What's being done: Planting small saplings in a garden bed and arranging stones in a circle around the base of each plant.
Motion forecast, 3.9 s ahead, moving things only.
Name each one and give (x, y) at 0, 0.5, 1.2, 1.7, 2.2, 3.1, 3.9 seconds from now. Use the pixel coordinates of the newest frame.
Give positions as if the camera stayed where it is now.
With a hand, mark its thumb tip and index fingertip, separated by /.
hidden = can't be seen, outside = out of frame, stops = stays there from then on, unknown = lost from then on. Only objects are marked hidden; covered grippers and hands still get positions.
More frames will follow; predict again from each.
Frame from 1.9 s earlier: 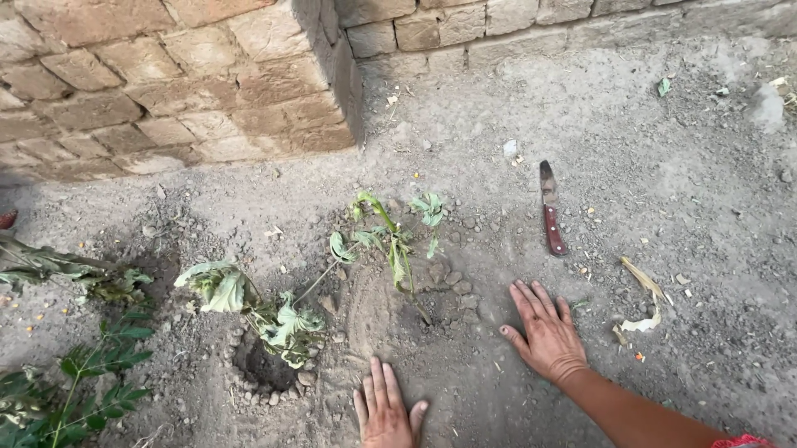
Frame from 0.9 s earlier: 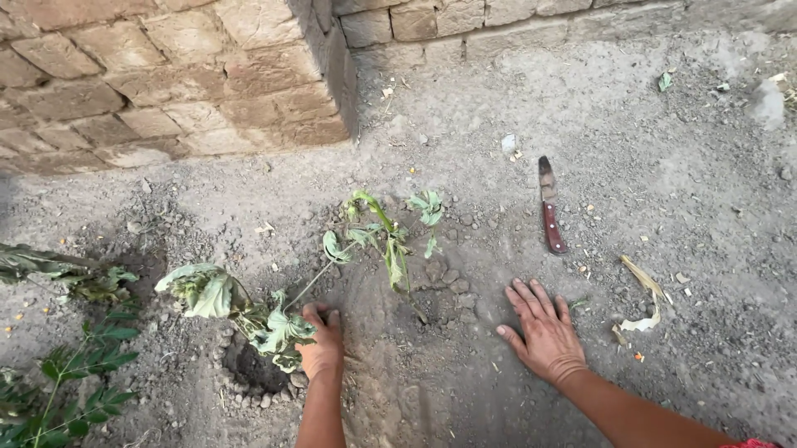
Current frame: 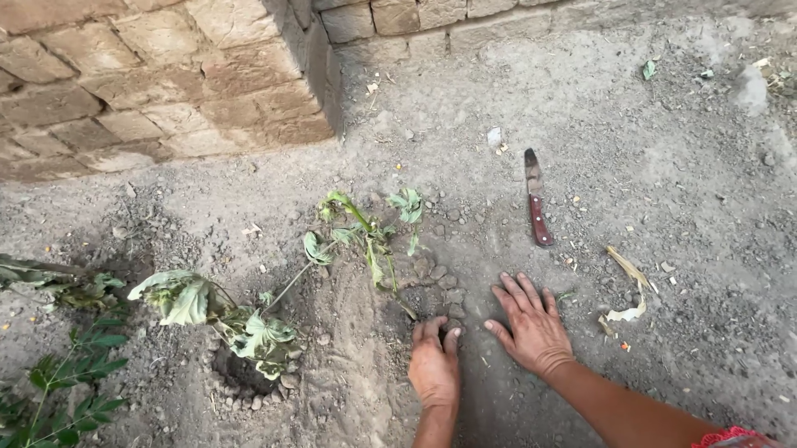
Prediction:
left hand: (455, 331)/(442, 321) (459, 327)/(445, 319) (343, 345)/(346, 344) (273, 390)/(272, 383) (338, 273)/(332, 264) (412, 230)/(420, 213) (405, 197)/(406, 184)

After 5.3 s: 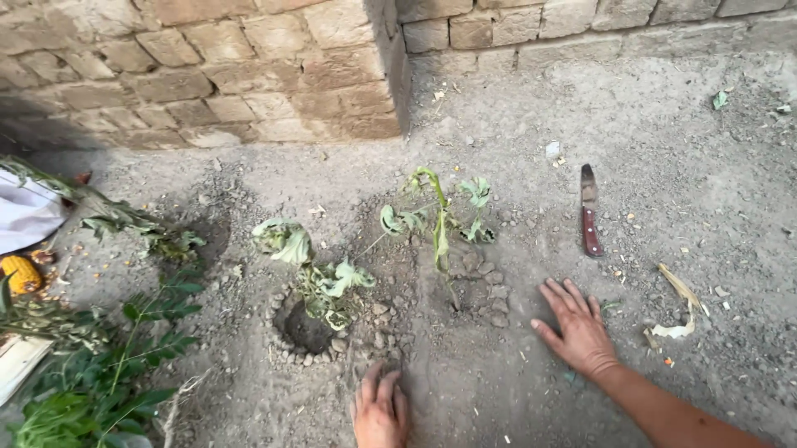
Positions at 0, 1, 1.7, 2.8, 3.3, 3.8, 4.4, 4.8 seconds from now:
small gray stone: hidden (374, 310) (479, 326) stops
small gray stone: hidden hidden hidden hidden hidden (386, 318) (469, 332) (471, 332)
left hand: (397, 389)/(395, 374) (380, 311)/(377, 308) (484, 331)/(473, 330) (389, 328)/(384, 326) (381, 326)/(378, 318) (389, 321)/(384, 319) (469, 338)/(462, 330) (473, 339)/(462, 327)
right hand: (534, 324)/(545, 285) (549, 338)/(561, 301) stops

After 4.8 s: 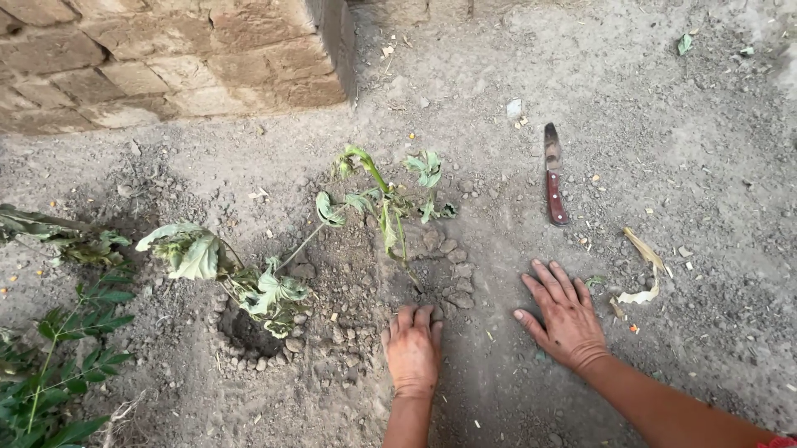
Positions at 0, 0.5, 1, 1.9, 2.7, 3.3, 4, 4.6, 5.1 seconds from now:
small gray pebble: hidden hidden hidden (329, 336) (421, 313) stops
small gray stone: hidden hidden hidden hidden hidden hidden (320, 344) (365, 318) (410, 313)
left hand: (439, 321)/(428, 308) (453, 366)/(456, 346) (321, 342)/(322, 333) (337, 339)/(328, 325) (426, 327)/(419, 309) (422, 326)/(422, 308) (323, 356)/(320, 341) (358, 316)/(361, 313) (406, 309)/(405, 309)

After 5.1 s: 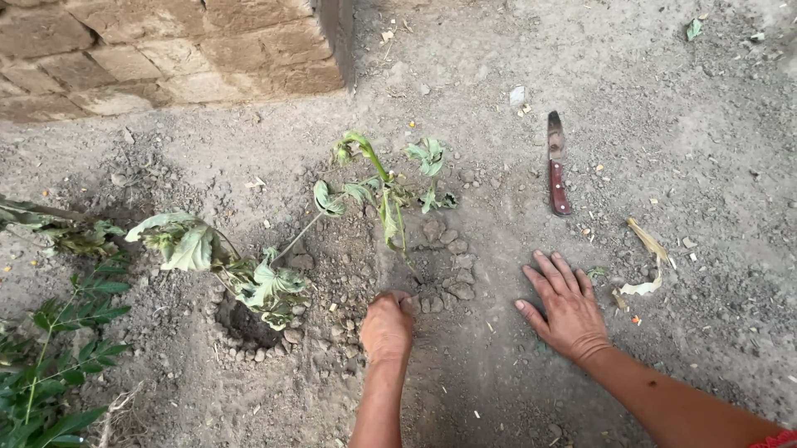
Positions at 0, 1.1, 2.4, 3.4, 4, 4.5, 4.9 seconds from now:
rounded gray pebble: hidden hidden (350, 343) (399, 301) stops
left hand: (406, 300)/(406, 300) (342, 345)/(340, 341) (355, 351)/(351, 350) (396, 298)/(397, 302) (405, 303)/(399, 297) (407, 302)/(397, 302) (383, 252)/(382, 256)

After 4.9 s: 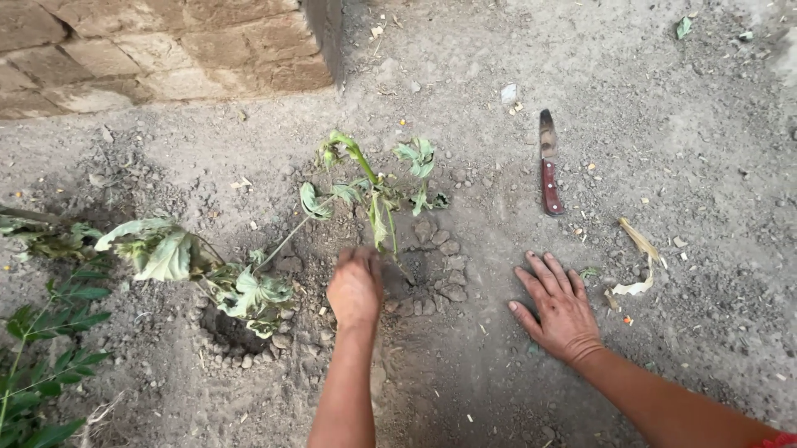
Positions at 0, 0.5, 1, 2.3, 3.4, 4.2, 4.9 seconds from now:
tiny gray pebble: hidden hidden hidden hidden (348, 269) (375, 284) (379, 287)
left hand: (373, 254)/(371, 258) (350, 224)/(349, 219) (354, 233)/(351, 216) (380, 295)/(384, 292) (357, 276)/(351, 274) (372, 282)/(372, 277) (365, 277)/(362, 269)

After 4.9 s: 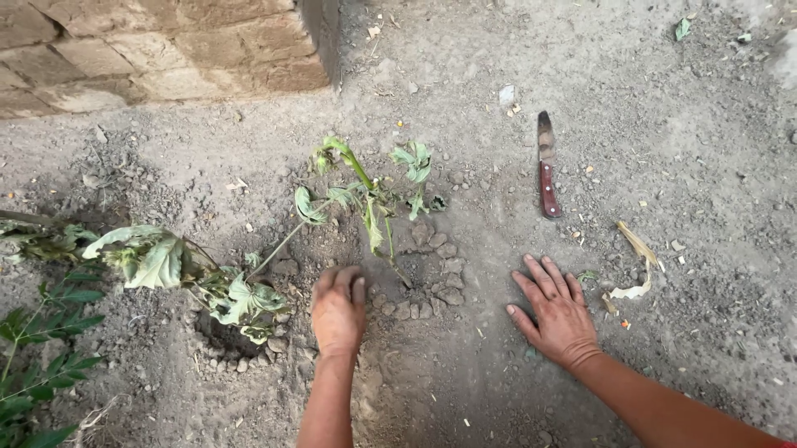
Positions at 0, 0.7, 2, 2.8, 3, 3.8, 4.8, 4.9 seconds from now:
left hand: (360, 280)/(357, 273) (354, 282)/(340, 267) stops
right hand: (511, 309)/(518, 272) (467, 212)/(462, 196) (411, 226)/(405, 222) (419, 225)/(416, 223) (427, 223)/(419, 220) (431, 178)/(437, 177) (455, 188)/(464, 186) (467, 185)/(462, 176)

